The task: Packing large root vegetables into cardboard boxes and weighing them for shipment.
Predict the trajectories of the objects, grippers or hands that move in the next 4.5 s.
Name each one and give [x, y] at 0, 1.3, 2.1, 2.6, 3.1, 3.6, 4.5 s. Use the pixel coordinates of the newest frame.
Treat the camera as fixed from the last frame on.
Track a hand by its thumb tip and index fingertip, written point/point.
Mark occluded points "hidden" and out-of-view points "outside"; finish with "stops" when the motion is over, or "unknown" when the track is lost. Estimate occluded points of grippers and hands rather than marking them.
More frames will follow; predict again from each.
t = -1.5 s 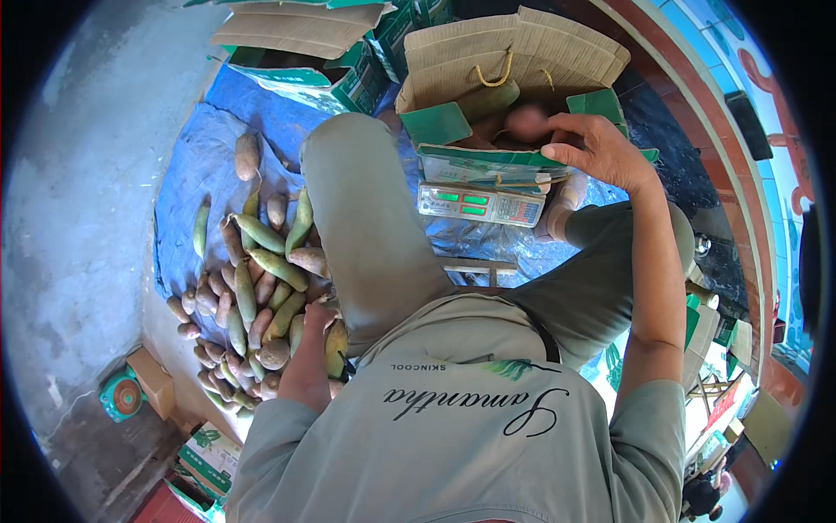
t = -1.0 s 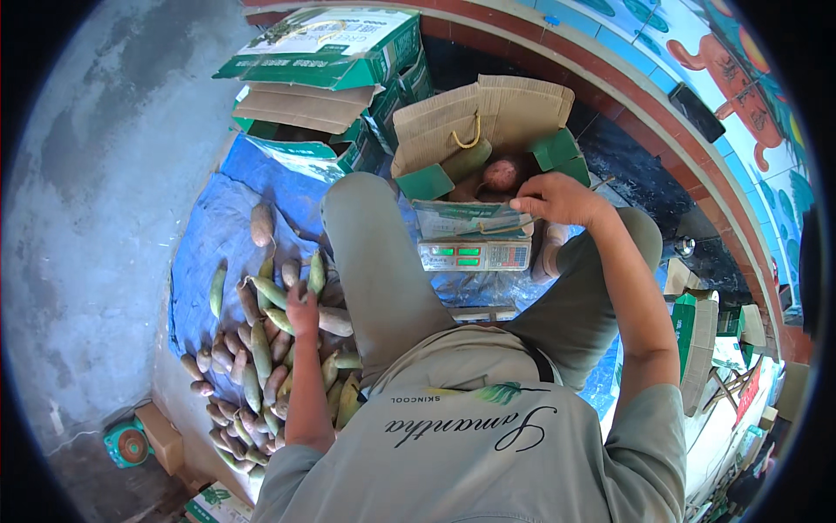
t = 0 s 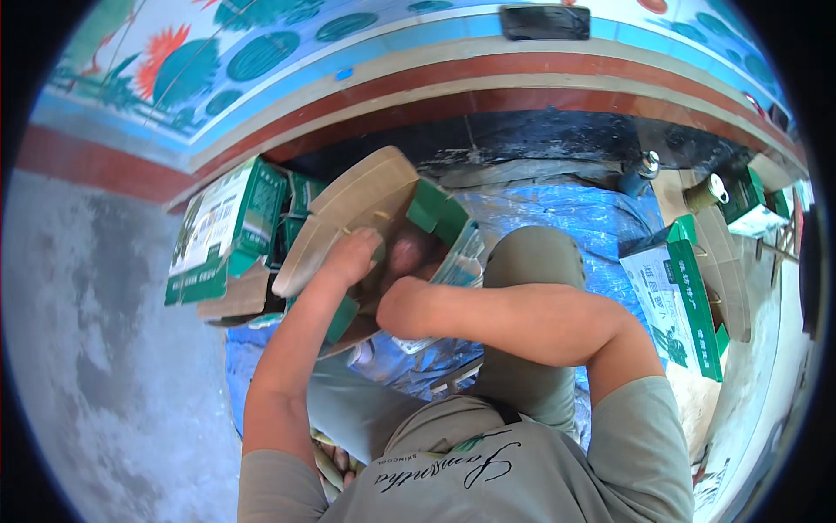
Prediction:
green cardboard box with yellow handles: [385, 255] [382, 247] [380, 248] [373, 248] [367, 249] [368, 241] [451, 223]
green radish: [375, 251] hidden [275, 408] hidden hidden hidden hidden
left hand: [372, 264]/[381, 240] [352, 286]/[343, 269] [267, 419]/[260, 428] [273, 395]/[259, 389] [367, 328]/[353, 307] [362, 310]/[352, 310] [382, 254]/[370, 253]
right hand: [408, 326]/[410, 324] [408, 318]/[409, 314] [402, 317]/[409, 302] [393, 319]/[391, 302] [333, 259]/[338, 244] [353, 190]/[345, 178] [502, 186]/[498, 184]

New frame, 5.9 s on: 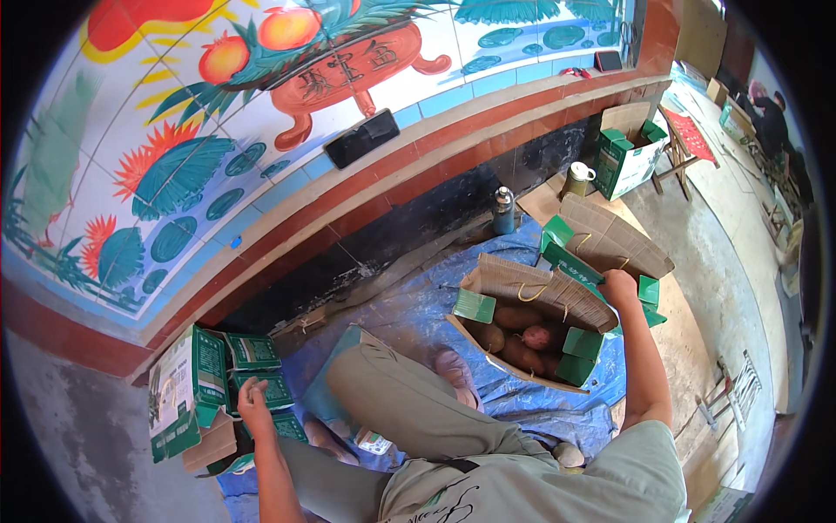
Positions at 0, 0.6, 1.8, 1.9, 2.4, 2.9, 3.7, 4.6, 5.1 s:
green cardboard box with yellow handles: [533, 327] [533, 327] [533, 327] [533, 327] [533, 327] [533, 327] [551, 315] [606, 338] [564, 385]
green cardboard box with yellow handles: [604, 261] [613, 254] [291, 361] [302, 372] [299, 379] [308, 375] [309, 371] stops
left hand: [257, 387]/[257, 377] [257, 394]/[262, 385] [227, 430]/[234, 416] [233, 426]/[239, 414] [272, 418]/[274, 414] [282, 417]/[282, 414] [284, 417]/[283, 414] [283, 419]/[280, 415] [316, 422]/[298, 410]
right hand: [601, 289]/[605, 282] [635, 244]/[640, 244] [313, 363]/[308, 362] [324, 379]/[320, 378] [321, 385]/[313, 373] [427, 296]/[429, 293] [477, 320]/[482, 311] [562, 318]/[565, 310] [510, 287]/[512, 277]

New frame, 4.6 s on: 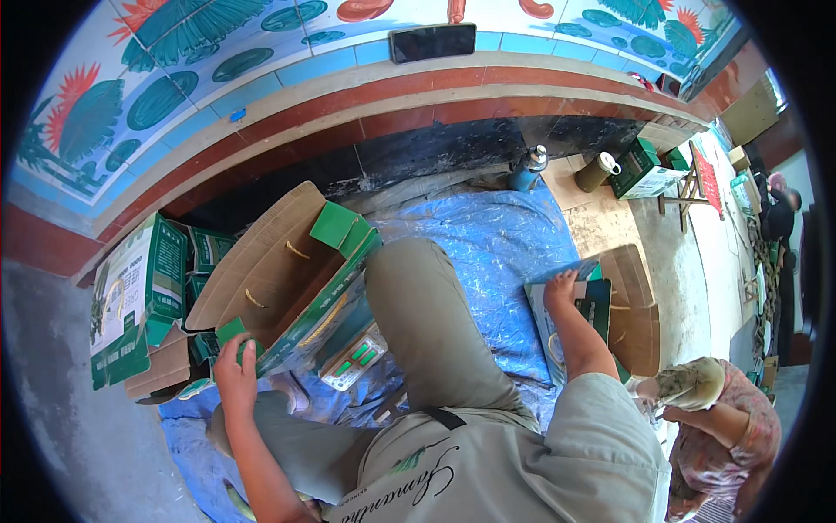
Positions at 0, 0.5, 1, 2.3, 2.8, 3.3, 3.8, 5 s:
green cardboard box with yellow handles: [594, 320] [599, 253] stops
green cardboard box with yellow handles: [287, 285] [280, 289] [279, 292] [279, 306] [276, 301] [276, 312] [276, 309] [283, 301]
left hand: [252, 345]/[247, 339] [293, 354]/[271, 335] [284, 352]/[267, 339] [294, 346]/[282, 352] [302, 331]/[290, 336] [279, 314]/[271, 323] [279, 314]/[271, 322] [296, 457]/[295, 458]
right hand: [550, 288]/[553, 281] [518, 242]/[521, 233] [365, 173]/[368, 162] [325, 204]/[329, 201] [317, 238]/[324, 231] [330, 287]/[325, 259] [344, 275]/[340, 267] [336, 266]/[329, 264]

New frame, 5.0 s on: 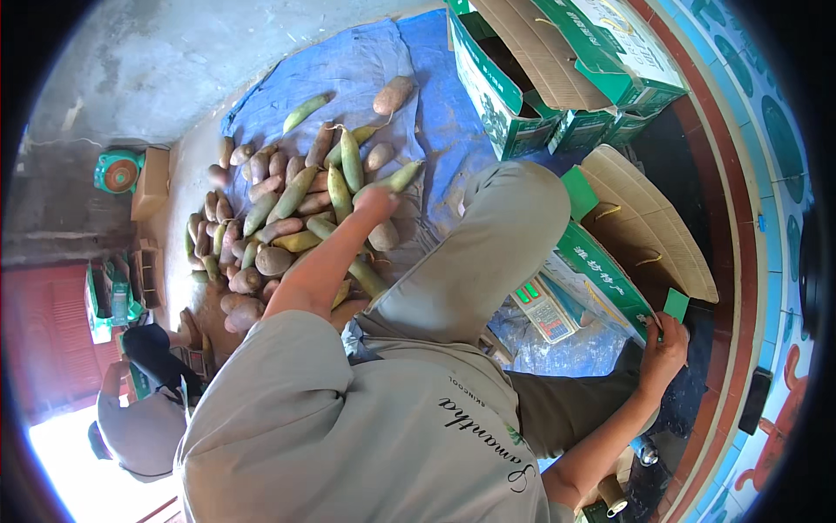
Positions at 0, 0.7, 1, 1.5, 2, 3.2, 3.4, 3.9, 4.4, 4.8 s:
green cardboard box with yellow handles: [627, 248] [629, 253] [632, 251] [628, 254] [625, 257] [623, 255] [622, 256] [639, 255] [639, 259] [640, 262]
green radish with a long thin root: [323, 229] [334, 231] [331, 228] [326, 232] [330, 230] [362, 185] [397, 176] [511, 98] [752, 331] [733, 373]
left hand: [402, 196]/[397, 192] [363, 267]/[358, 255] [362, 266]/[363, 247] [362, 267]/[366, 252] [361, 265]/[362, 258] [368, 184]/[363, 185] [366, 162]/[364, 160] [373, 56]/[393, 50] [612, 121]/[617, 129] [620, 238]/[615, 238]
right hand: [656, 321]/[660, 317] [660, 320]/[666, 314] [661, 321]/[667, 312] [655, 319]/[663, 311] [654, 320]/[662, 311] [637, 321]/[652, 316] [632, 324]/[650, 315] [638, 319]/[645, 324] unknown

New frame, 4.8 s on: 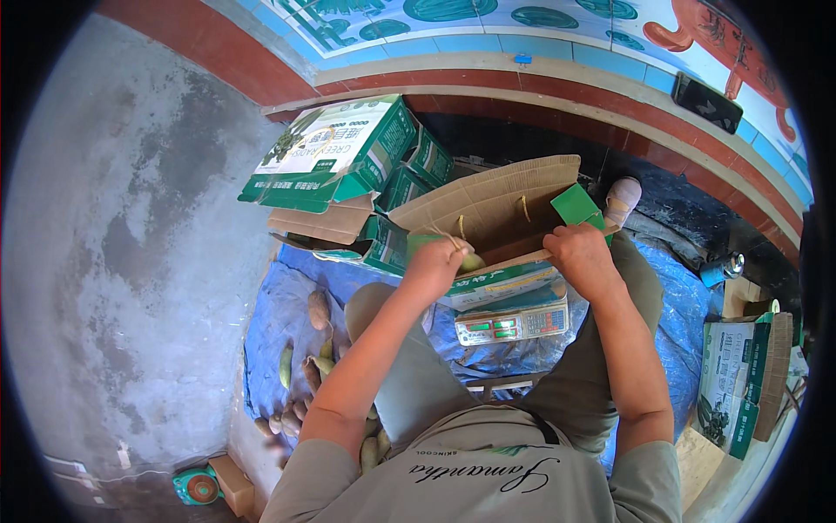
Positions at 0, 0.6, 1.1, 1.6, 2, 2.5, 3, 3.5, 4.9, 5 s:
long pale green radish: hidden hidden hidden hidden hidden hidden hidden hidden [342, 250] [380, 242]
left hand: [463, 248]/[468, 248] [463, 249]/[469, 245] [340, 300]/[340, 292] unknown

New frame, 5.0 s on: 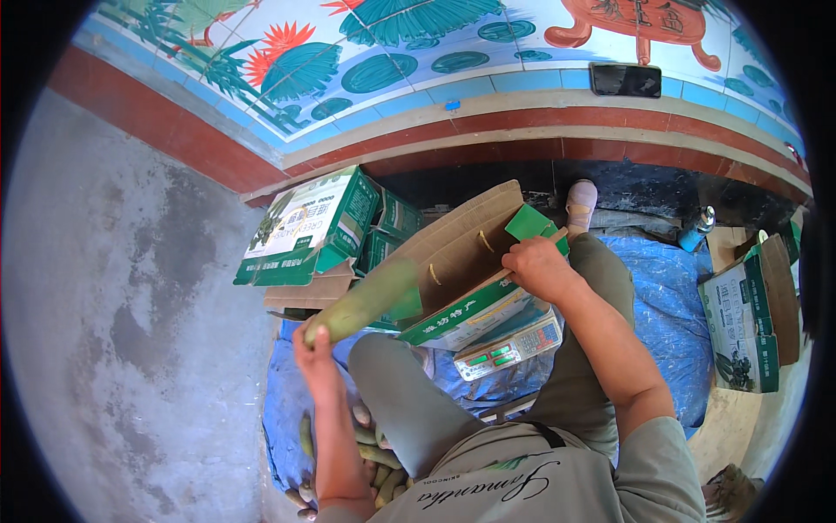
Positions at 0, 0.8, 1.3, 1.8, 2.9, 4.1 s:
left hand: [323, 328]/[318, 320] [433, 274]/[434, 268] [406, 283]/[411, 279] [410, 284]/[416, 281] [433, 295]/[439, 296] [353, 373]/[353, 372]
right hand: [516, 275]/[517, 271] [514, 275]/[516, 269] [509, 278]/[512, 270] [511, 275]/[514, 269] [511, 262]/[515, 262] [524, 252]/[522, 244]

